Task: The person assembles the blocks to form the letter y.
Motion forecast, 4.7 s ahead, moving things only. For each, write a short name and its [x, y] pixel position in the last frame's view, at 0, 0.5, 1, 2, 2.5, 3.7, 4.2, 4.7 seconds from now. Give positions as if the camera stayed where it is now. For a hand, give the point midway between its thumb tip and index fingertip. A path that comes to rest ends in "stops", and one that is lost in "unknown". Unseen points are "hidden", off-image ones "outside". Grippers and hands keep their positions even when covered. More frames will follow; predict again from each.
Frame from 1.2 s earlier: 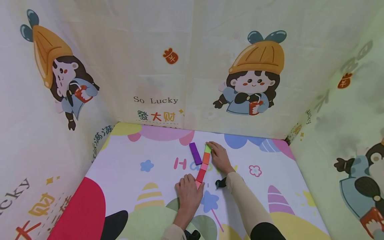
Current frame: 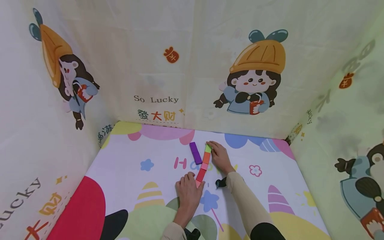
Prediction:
left hand: [199, 182] [199, 182] [199, 181] [200, 182] [197, 193] [197, 192] [201, 179] [203, 170]

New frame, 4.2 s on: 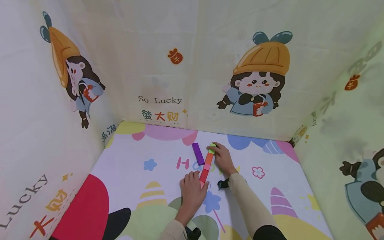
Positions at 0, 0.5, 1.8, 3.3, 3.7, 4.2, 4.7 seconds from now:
left hand: [203, 180] [205, 171] [203, 170] [203, 171] [200, 175] stops

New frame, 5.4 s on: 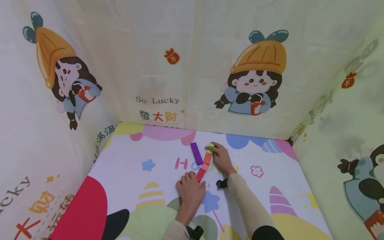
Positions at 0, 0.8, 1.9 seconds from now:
left hand: [198, 180] [194, 190] [194, 188]

